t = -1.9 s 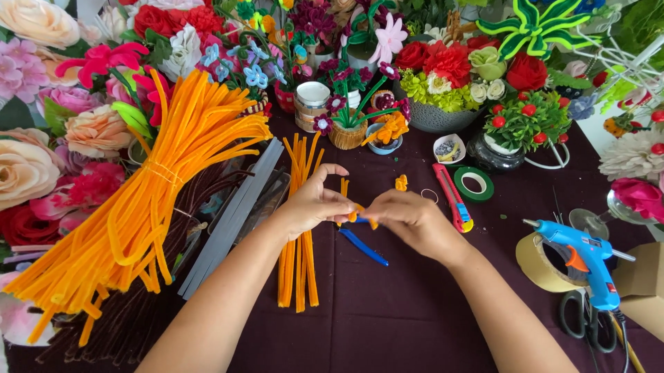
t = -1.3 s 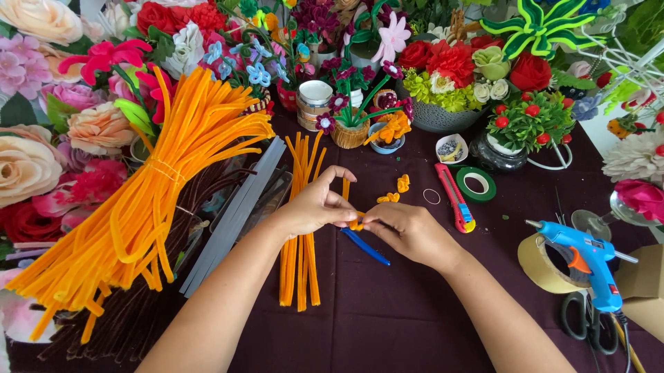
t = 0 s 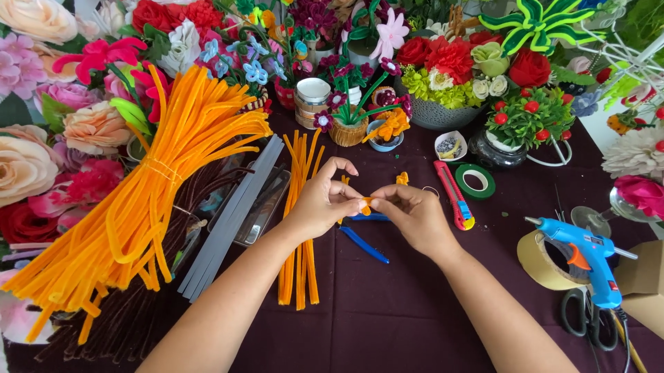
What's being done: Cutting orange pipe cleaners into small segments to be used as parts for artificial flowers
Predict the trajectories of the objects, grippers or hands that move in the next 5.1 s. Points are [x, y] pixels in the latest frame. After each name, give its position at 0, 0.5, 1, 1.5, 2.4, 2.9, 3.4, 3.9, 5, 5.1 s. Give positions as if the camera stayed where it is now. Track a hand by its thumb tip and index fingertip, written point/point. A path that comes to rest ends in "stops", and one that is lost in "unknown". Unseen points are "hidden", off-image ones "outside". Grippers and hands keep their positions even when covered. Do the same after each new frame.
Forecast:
small orange pipe cleaner loop: [366, 204] [369, 197] [371, 199] [371, 196] [375, 196] [375, 188] [378, 193] [376, 190] [394, 188] [394, 187]
left hand: [360, 206]/[356, 175] [363, 197]/[349, 172] [363, 201]/[351, 169] [364, 201]/[352, 171] [369, 199]/[375, 204] [373, 193]/[379, 199] [374, 200]/[377, 207] [373, 196]/[378, 203] [339, 204]/[338, 183] [337, 202]/[338, 186]
right hand: [372, 202]/[370, 198] [362, 208]/[366, 185] [370, 203]/[370, 197] [373, 200]/[370, 190] [376, 198]/[370, 195] [376, 194]/[376, 192] [372, 196]/[369, 196] [374, 194]/[370, 189] [399, 190]/[394, 181] [399, 190]/[395, 182]

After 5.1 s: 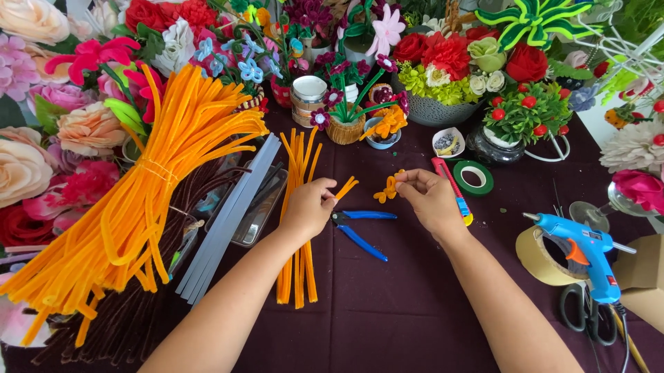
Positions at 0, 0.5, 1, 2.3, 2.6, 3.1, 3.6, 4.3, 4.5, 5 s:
bunch of short orange pipe cleaner pieces: [340, 193] [340, 181] [317, 158] [363, 205] [402, 147] [376, 125] stops
orange pipe cleaner: hidden hidden hidden hidden hidden hidden [313, 242] [357, 185] [351, 184] [328, 203]
left hand: [335, 200]/[335, 184] [338, 192]/[342, 182] [322, 165]/[322, 160] [362, 215]/[364, 174] [317, 170]/[320, 149] [296, 158]/[304, 150] [310, 169]/[313, 178] [276, 136]/[308, 174] [326, 153]/[343, 143] [326, 160]/[339, 154]
right hand: [396, 187]/[392, 178] [396, 192]/[390, 181] [397, 187]/[392, 179] [364, 205]/[363, 206] [405, 147]/[403, 154] [378, 149]/[377, 145] [307, 244]/[318, 250] [380, 212]/[380, 223] [359, 205]/[356, 216] [343, 218]/[326, 209]

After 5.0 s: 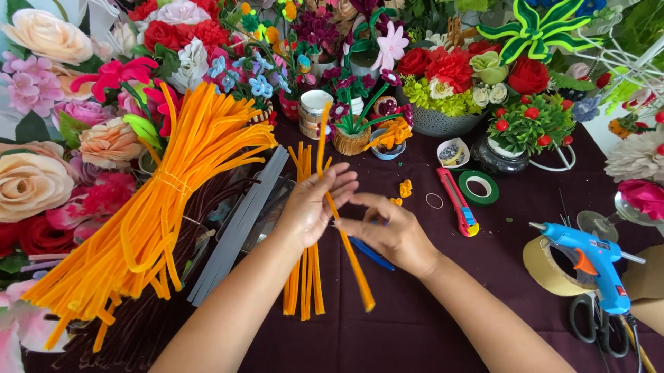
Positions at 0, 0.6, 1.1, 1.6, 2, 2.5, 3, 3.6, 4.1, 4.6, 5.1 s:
orange pipe cleaner: [335, 212] [340, 219] [353, 213] [348, 209] [350, 210] [367, 219] [369, 222] [368, 232] [368, 251] [347, 198] [336, 197]
left hand: [333, 171]/[345, 165] [334, 176]/[349, 171] [341, 175]/[359, 183] [336, 177]/[352, 177] [350, 182]/[363, 196] [373, 200]/[384, 197] [374, 202]/[383, 195] [380, 204]/[391, 218] [380, 214]/[392, 228] [334, 170]/[342, 163] [322, 164]/[330, 159]
right hand: [349, 227]/[333, 219] [343, 248]/[331, 242] [355, 207]/[344, 211] [349, 216]/[340, 230] [371, 194]/[373, 190] [379, 188]/[379, 189] [384, 184]/[383, 187] [382, 192]/[377, 183] [381, 203]/[373, 203] [372, 196]/[357, 208] [358, 204]/[336, 229]

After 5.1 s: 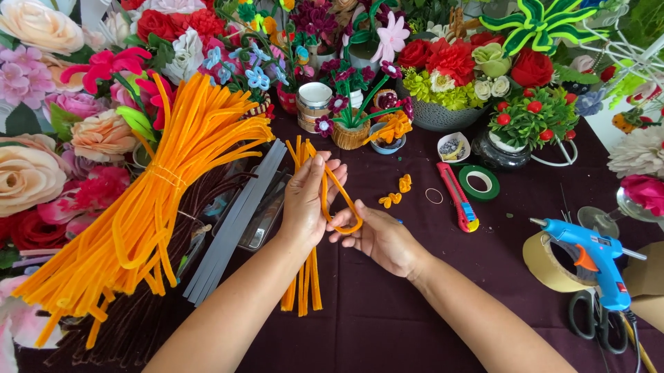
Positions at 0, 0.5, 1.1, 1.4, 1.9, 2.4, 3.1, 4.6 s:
orange pipe cleaner: [334, 192] [325, 181] [322, 180] [320, 183] [329, 191] [325, 190] [322, 176] [308, 162]
left hand: [320, 159]/[329, 153] [307, 152]/[318, 148] [301, 155]/[312, 148] [294, 153]/[306, 147] [313, 160]/[324, 155] [303, 158]/[315, 152] [303, 153]/[310, 144] [340, 169]/[341, 160]
right hand: [356, 199]/[334, 225] [352, 203]/[345, 223] [349, 209]/[345, 206] [344, 215]/[342, 210] [344, 213]/[336, 213] [339, 218]/[332, 216] [351, 206]/[345, 212] [360, 265]/[366, 216]

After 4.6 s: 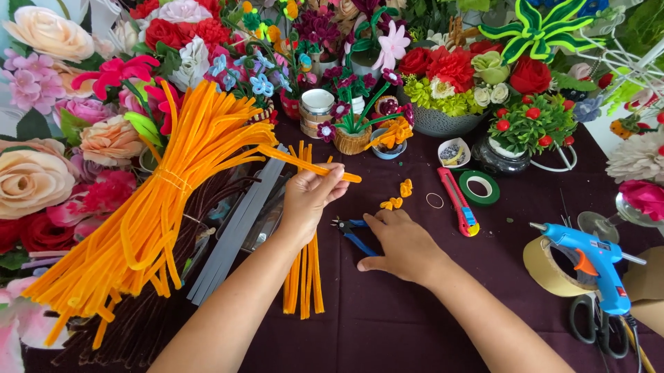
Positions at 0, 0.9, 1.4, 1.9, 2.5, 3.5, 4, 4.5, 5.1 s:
orange pipe cleaner: [310, 166] [315, 158] [323, 163] [326, 165] [331, 160] [404, 140] [411, 152] [427, 175] [392, 202]
orange pipe cleaner half: hidden hidden hidden hidden hidden [316, 166] [319, 189] [314, 169] [315, 167]
blue-handled wire cutters: [360, 234] [367, 212] [367, 215] [365, 218] [356, 243] stops
left hand: [342, 173]/[343, 165] [335, 168]/[341, 161] [345, 175]/[349, 168] [347, 177]/[349, 170] [351, 181]/[347, 165] [361, 187]/[361, 180] [372, 199]/[373, 189] [372, 195]/[372, 188] [369, 194]/[369, 188]
right hand: [361, 268]/[367, 219] [363, 222]/[363, 192] [361, 222]/[364, 195] [360, 221]/[366, 207] [353, 215]/[356, 211] [381, 190]/[376, 188] [381, 192]/[380, 190] [379, 194]/[382, 199] [375, 194]/[377, 194]

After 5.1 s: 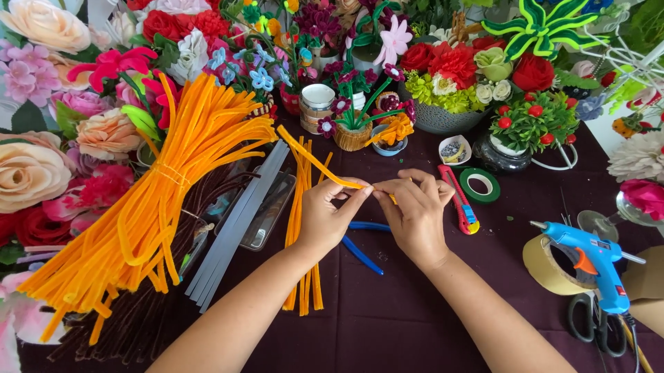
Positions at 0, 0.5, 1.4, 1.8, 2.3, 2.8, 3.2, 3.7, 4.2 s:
orange pipe cleaner: [393, 199] [400, 238] [351, 206] [355, 194] [364, 201] [362, 204] [352, 190] stops
orange pipe cleaner half: [316, 164] [315, 157] [332, 176] [332, 176] [332, 176] [332, 176] [332, 176] hidden hidden
left hand: [370, 191]/[370, 185] [367, 184]/[368, 182] [355, 186]/[362, 179] [360, 193]/[364, 170] [360, 191]/[371, 187] [366, 192]/[367, 185] [355, 179]/[357, 171] [350, 178]/[351, 167] [344, 175]/[345, 164]
right hand: [376, 191]/[378, 191] [382, 199]/[378, 200] [349, 239]/[339, 235] [351, 215]/[348, 208] [360, 200]/[359, 205] [356, 204]/[357, 209] [351, 207]/[350, 207] [353, 206]/[354, 203] [364, 196]/[357, 199]

